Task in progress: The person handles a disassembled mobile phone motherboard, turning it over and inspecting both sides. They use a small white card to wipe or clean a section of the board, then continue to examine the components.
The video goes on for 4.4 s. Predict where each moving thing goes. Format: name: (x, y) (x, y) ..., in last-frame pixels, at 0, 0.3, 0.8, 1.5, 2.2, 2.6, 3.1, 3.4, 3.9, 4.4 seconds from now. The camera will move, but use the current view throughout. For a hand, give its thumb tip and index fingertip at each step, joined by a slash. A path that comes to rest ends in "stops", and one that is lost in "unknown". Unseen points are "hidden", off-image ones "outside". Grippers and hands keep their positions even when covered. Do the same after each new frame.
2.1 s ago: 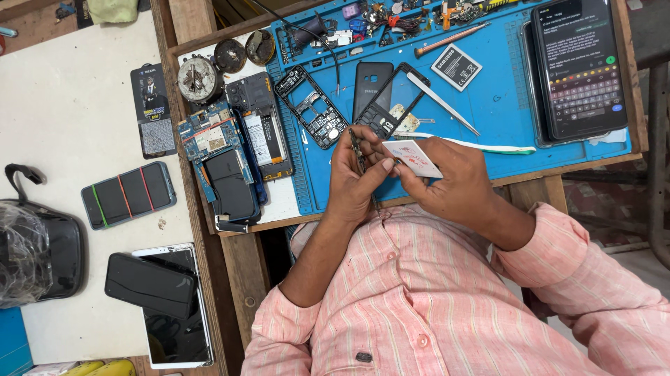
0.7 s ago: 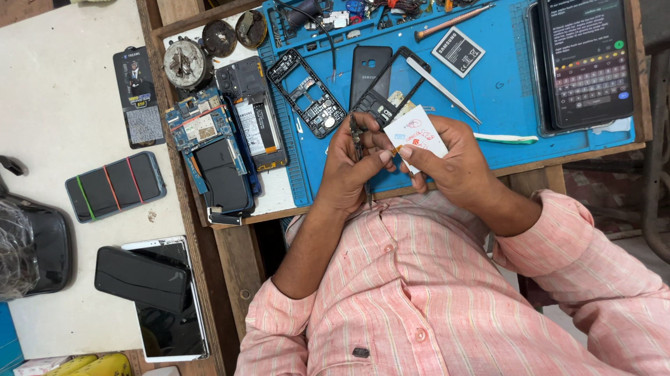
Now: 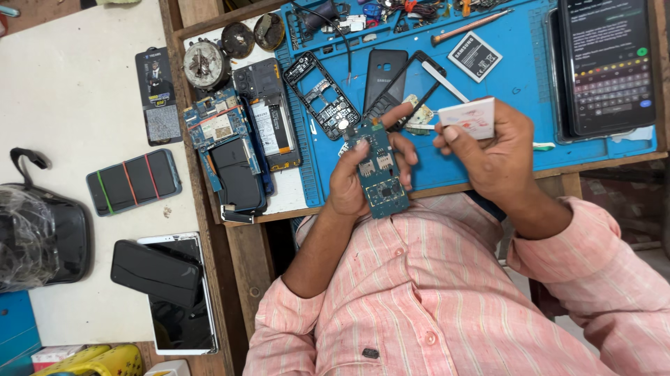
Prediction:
green phone motherboard: (379, 169) (376, 166) (369, 156) (406, 150) (383, 142) (378, 126) (405, 138) (390, 118) (396, 116) (392, 110)
small white-backed LCD screen: (467, 119) (471, 117) (460, 131) (497, 130) (453, 149) (499, 107) (422, 127) (413, 140) (426, 150) (471, 120)
left hand: (357, 137)/(404, 108) (318, 135)/(407, 111) (331, 134)/(375, 137) (389, 172)/(404, 166) (369, 156)/(384, 142) (357, 155)/(373, 138) (387, 157)/(402, 150) (389, 156)/(394, 145) (401, 164)/(394, 151) (397, 155)/(374, 120)
right hand: (449, 127)/(450, 119) (452, 122)/(452, 116) (443, 141)/(443, 132) (457, 126)/(469, 115) (437, 146)/(443, 133) (473, 107)/(485, 93) (429, 142)/(434, 120) (443, 149)/(425, 135) (414, 170)/(429, 128) (456, 131)/(458, 117)

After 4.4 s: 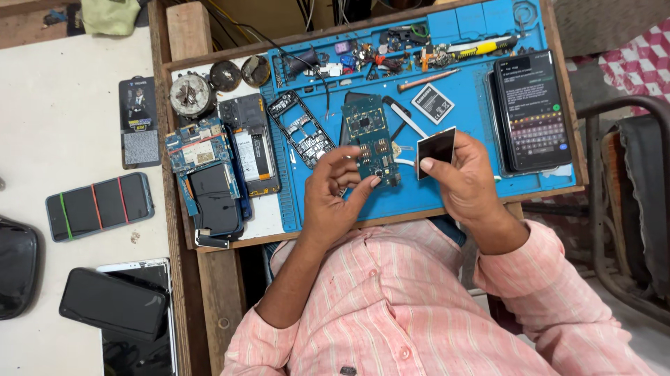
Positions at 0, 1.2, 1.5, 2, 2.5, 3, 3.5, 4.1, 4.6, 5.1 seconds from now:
green phone motherboard: (372, 142) (386, 148) stops
small white-backed LCD screen: (435, 153) (421, 156) (422, 156) (424, 157) (427, 158) (429, 160) (427, 158) stops
left hand: (376, 181)/(357, 149) (385, 188)/(357, 133) stops
right hand: (424, 162)/(425, 150) (411, 163)/(416, 131) (410, 166)/(418, 132) (409, 167)/(420, 133) (410, 166)/(421, 134) (415, 167)/(423, 136) (411, 164)/(421, 134) (410, 168)/(420, 132) (409, 166)/(427, 130) (407, 167)/(424, 122)

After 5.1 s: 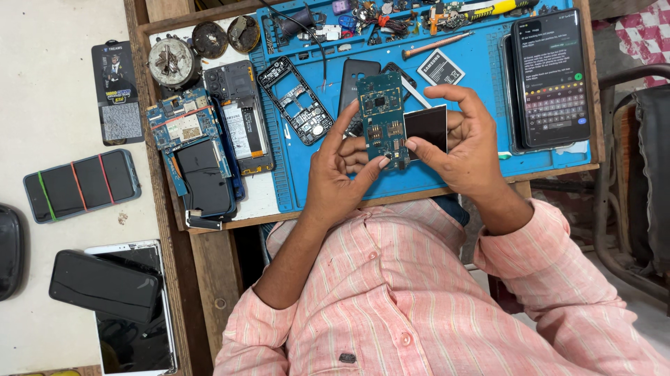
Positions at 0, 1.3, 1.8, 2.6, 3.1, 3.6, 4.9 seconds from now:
small white-backed LCD screen: (426, 132) (417, 131) (411, 134) hidden hidden hidden hidden
left hand: (385, 162)/(354, 100) (384, 162)/(352, 103) (387, 164)/(358, 107) (387, 159)/(356, 108) (388, 160)/(362, 104) (388, 159)/(360, 102) (389, 163)/(367, 109)
right hand: (409, 142)/(429, 92) (421, 126)/(411, 95) (416, 127)/(409, 126) (420, 131)/(402, 129) (414, 131)/(403, 132) (409, 132)/(404, 134) (417, 135)/(407, 138)

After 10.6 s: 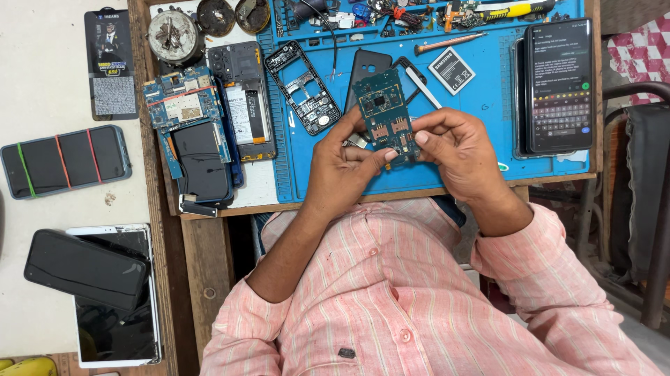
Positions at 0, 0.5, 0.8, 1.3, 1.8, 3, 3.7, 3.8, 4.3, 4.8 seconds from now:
green phone motherboard: (387, 119) (389, 121) (390, 123) (393, 125) (393, 124) (390, 124) (392, 123) (393, 123) (401, 130) (404, 128)
left hand: (391, 154)/(369, 102) (391, 158)/(372, 102) (393, 159)/(377, 105) (393, 163)/(376, 107) (392, 155)/(378, 108) (396, 156)/(384, 111) (394, 156)/(372, 101) (393, 154)/(370, 97) (393, 163)/(377, 103) (401, 166)/(386, 105)
right hand: (420, 133)/(415, 126) (417, 138)/(415, 128) (416, 142)/(415, 132) (417, 142)/(414, 127) (416, 142)/(412, 127) (421, 138)/(413, 126) (419, 140)/(411, 124) (419, 142)/(409, 126) (431, 151)/(414, 122) (423, 149)/(415, 108)

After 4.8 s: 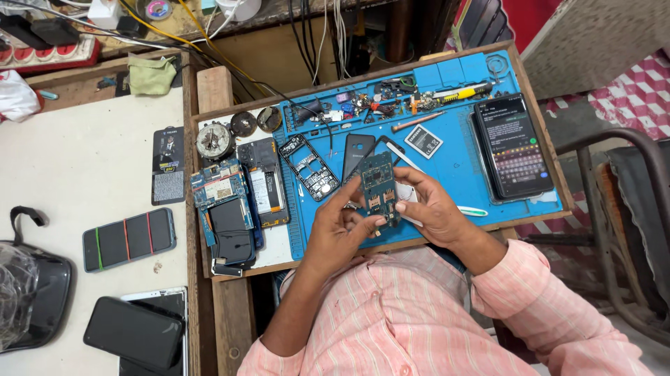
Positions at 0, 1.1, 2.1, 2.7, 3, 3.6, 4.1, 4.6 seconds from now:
green phone motherboard: (379, 191) (373, 194) (371, 196) (370, 196) (365, 197) stops
small white-backed LCD screen: (408, 203) (401, 203) (395, 205) (393, 200) (390, 203) (393, 214) stops
left hand: (380, 220)/(362, 175) (373, 216)/(367, 183) (378, 218)/(371, 196) (376, 218)/(365, 188) (378, 219)/(363, 191) (370, 215)/(355, 187) stops
right hand: (397, 205)/(388, 175) (389, 219)/(385, 188) (381, 226)/(383, 189) (386, 228)/(395, 165) (388, 231)/(390, 173) (387, 216)/(388, 198) (386, 212)/(390, 194) (382, 213)/(387, 194)

